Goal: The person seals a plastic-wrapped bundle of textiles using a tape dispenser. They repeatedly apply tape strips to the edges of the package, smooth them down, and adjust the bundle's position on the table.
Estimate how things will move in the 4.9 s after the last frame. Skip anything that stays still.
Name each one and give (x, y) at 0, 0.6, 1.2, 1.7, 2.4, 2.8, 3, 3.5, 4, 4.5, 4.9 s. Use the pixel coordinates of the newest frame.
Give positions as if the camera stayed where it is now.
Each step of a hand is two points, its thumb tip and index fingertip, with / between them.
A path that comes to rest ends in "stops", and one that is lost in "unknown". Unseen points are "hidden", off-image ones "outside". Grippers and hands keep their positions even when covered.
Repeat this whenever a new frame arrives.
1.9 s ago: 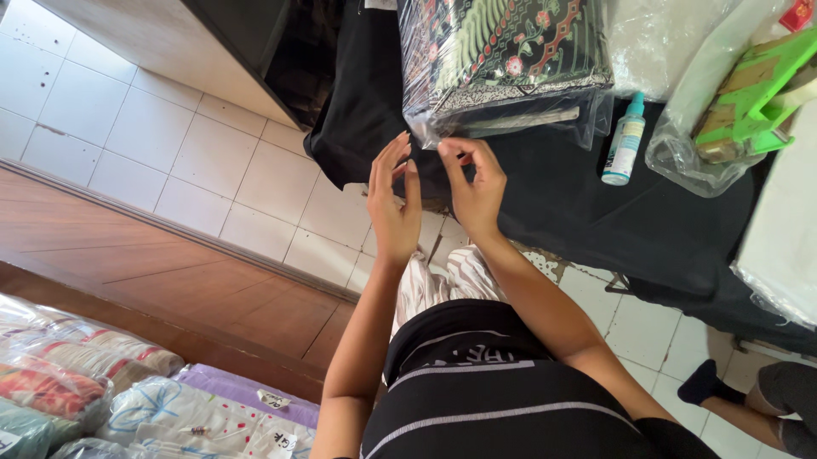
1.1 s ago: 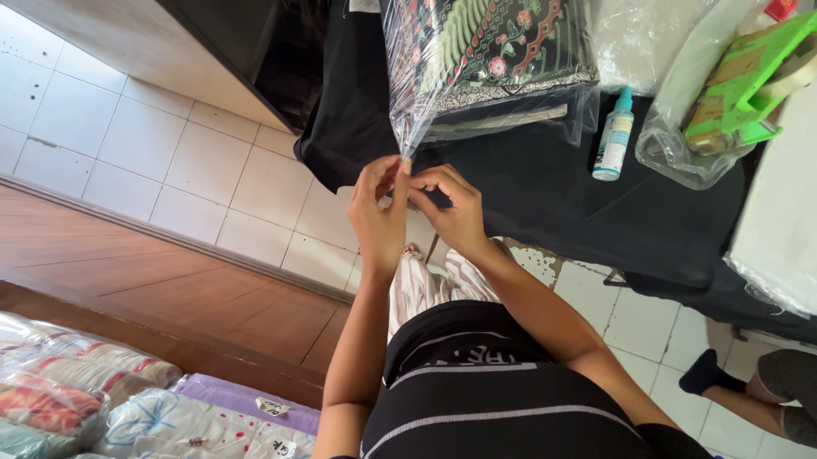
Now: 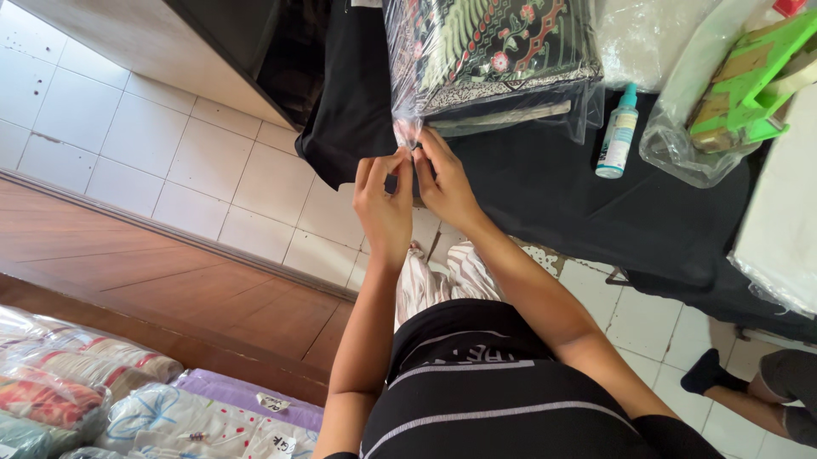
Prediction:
plastic-wrapped batik textile bundle: (489, 42) (496, 41) (488, 42) (493, 43) (495, 45) outside stops
left hand: (406, 159)/(401, 150) (411, 157)/(402, 144) (412, 164)/(413, 142) (423, 149)/(401, 134) (448, 141)/(409, 112) (473, 169)/(433, 140) (518, 188)/(494, 151) (705, 172)/(740, 146) (723, 153)/(751, 129) (712, 153)/(749, 127) (723, 152)/(757, 129)
right hand: (419, 151)/(409, 125) (420, 150)/(411, 115) (417, 152)/(414, 110) (448, 149)/(450, 117) (473, 147)/(480, 120) (494, 156)/(502, 130) (537, 161)/(547, 136) (765, 174)/(776, 163) (762, 145)/(752, 151) (766, 158)/(753, 167) (754, 174)/(737, 187)

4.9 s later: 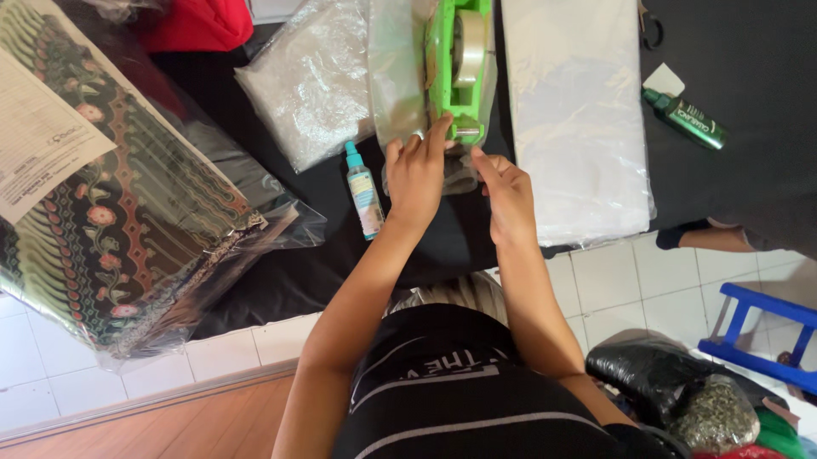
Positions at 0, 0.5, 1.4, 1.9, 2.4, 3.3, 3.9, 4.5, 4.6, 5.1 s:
clear tape strip: (467, 149) (471, 150) (464, 149) (461, 149) (459, 149) (441, 212) (337, 264) (283, 316) (286, 316) (319, 243)
left hand: (442, 148)/(445, 118) (442, 145)/(446, 115) (438, 149)/(444, 118) (423, 168)/(441, 120) (426, 165)/(442, 120) (418, 208)/(420, 179) (310, 280)/(256, 258) (291, 320)/(244, 297) (291, 322)/(242, 299) (282, 305)/(263, 282)
right hand: (478, 155)/(475, 172) (483, 149)/(480, 177) (473, 145)/(473, 179) (468, 143)/(466, 175) (467, 144)/(470, 171) (489, 195)/(456, 215) (359, 250)/(354, 231) (294, 329)/(285, 315) (299, 320)/(292, 314) (327, 251)/(356, 196)

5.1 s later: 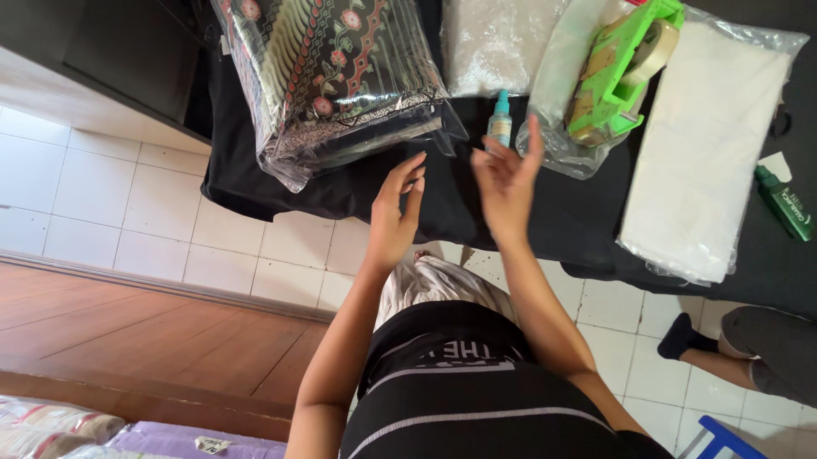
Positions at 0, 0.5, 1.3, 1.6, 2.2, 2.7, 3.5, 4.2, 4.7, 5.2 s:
plastic-wrapped batik textile bundle: (325, 57) (327, 55) (339, 46) (336, 47) (329, 51) (328, 52) (326, 58) (325, 58) (329, 59) (325, 64)
clear tape strip: (484, 144) (526, 106) (541, 106) (557, 100) (537, 104) (501, 113) (488, 111) (483, 126) (480, 129) (459, 148)
left hand: (423, 182)/(420, 154) (427, 166)/(434, 137) (449, 159)/(462, 122) (455, 153)/(464, 116) (452, 159)/(455, 122) (451, 153)/(438, 116) (448, 153)/(431, 145) (426, 152)/(420, 138) (414, 150)/(414, 137) (404, 134)/(391, 128)
right hand: (477, 158)/(533, 121) (481, 142)/(533, 111) (474, 146)/(551, 113) (487, 141)/(566, 106) (484, 143)/(545, 111) (453, 158)/(512, 126) (437, 156)/(497, 126) (442, 176)/(494, 142) (445, 181)/(490, 145) (444, 198)/(470, 161)

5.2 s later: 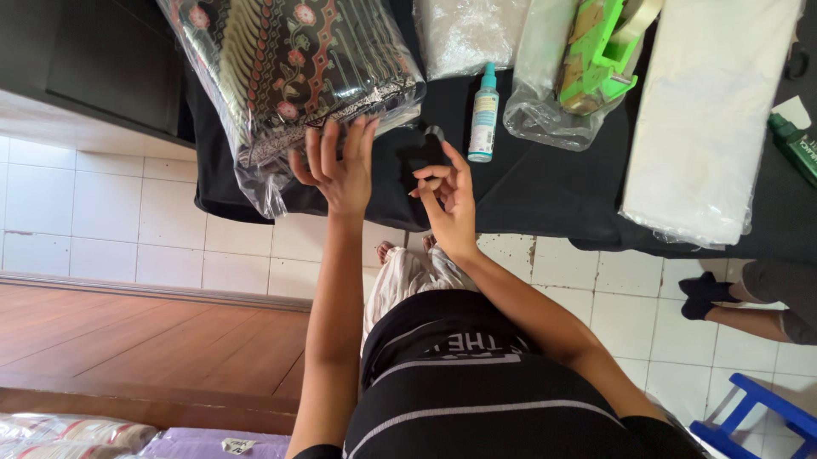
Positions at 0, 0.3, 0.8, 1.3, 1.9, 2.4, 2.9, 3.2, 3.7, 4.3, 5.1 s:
clear tape strip: (431, 133) (393, 175) (381, 135) (382, 131) (375, 125) (375, 121) (387, 130) (393, 137) (393, 137) (378, 135) (375, 121)
left hand: (374, 125)/(358, 120) (370, 123)/(338, 107) (371, 121)/(330, 97) (370, 122)/(333, 97) (365, 123)/(331, 96) (375, 139)/(328, 101) (383, 140)/(326, 98) (400, 141)/(340, 104) (384, 135)/(377, 128) (369, 135)/(366, 126) (367, 119)/(330, 90)
right hand: (421, 186)/(444, 146) (406, 189)/(406, 172) (394, 142)/(386, 144) (386, 135)/(381, 140) (380, 130)/(379, 142) (376, 121)/(378, 143) (389, 132)/(383, 159) (396, 153)/(388, 181) (401, 145)/(378, 150) (386, 144)/(380, 149) (375, 128)/(376, 149)

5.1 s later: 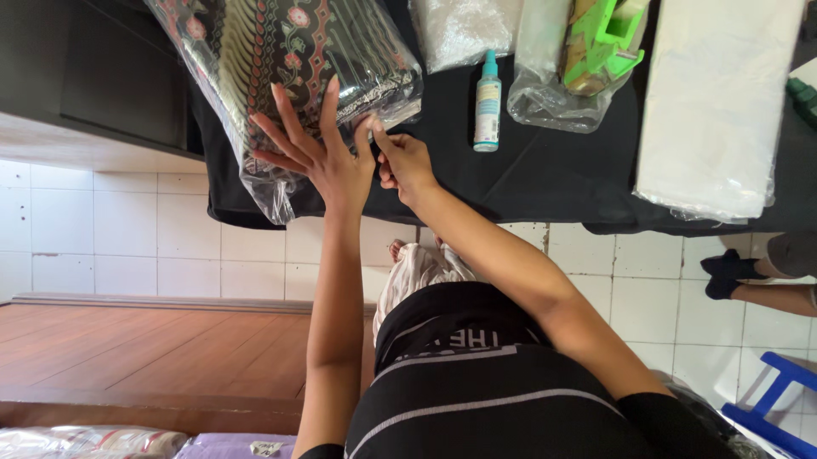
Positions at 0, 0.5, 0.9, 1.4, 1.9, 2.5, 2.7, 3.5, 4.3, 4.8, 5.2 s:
plastic-wrapped batik textile bundle: (283, 57) (289, 52) (294, 49) outside stops
clear tape strip: hidden hidden hidden hidden hidden (626, 46) (623, 46) (602, 99) (597, 92) stops
left hand: (370, 120)/(332, 93) (382, 105)/(333, 81) (382, 103)/(338, 76) (427, 144)/(425, 111) (548, 108)/(555, 74) (595, 74)/(606, 46) (593, 79)/(603, 51) (589, 78)/(597, 53) (585, 79)/(594, 53) (582, 78)/(601, 49) (588, 74)/(605, 47)
right hand: (379, 128)/(382, 149) (392, 129)/(390, 156) (388, 127)/(386, 152) (479, 121)/(462, 138) (676, 78)/(667, 74) (640, 47)/(630, 60) (635, 46)/(632, 66) (610, 103)/(602, 121) (610, 91)/(595, 117) (610, 88)/(592, 111) (610, 89)/(589, 108)

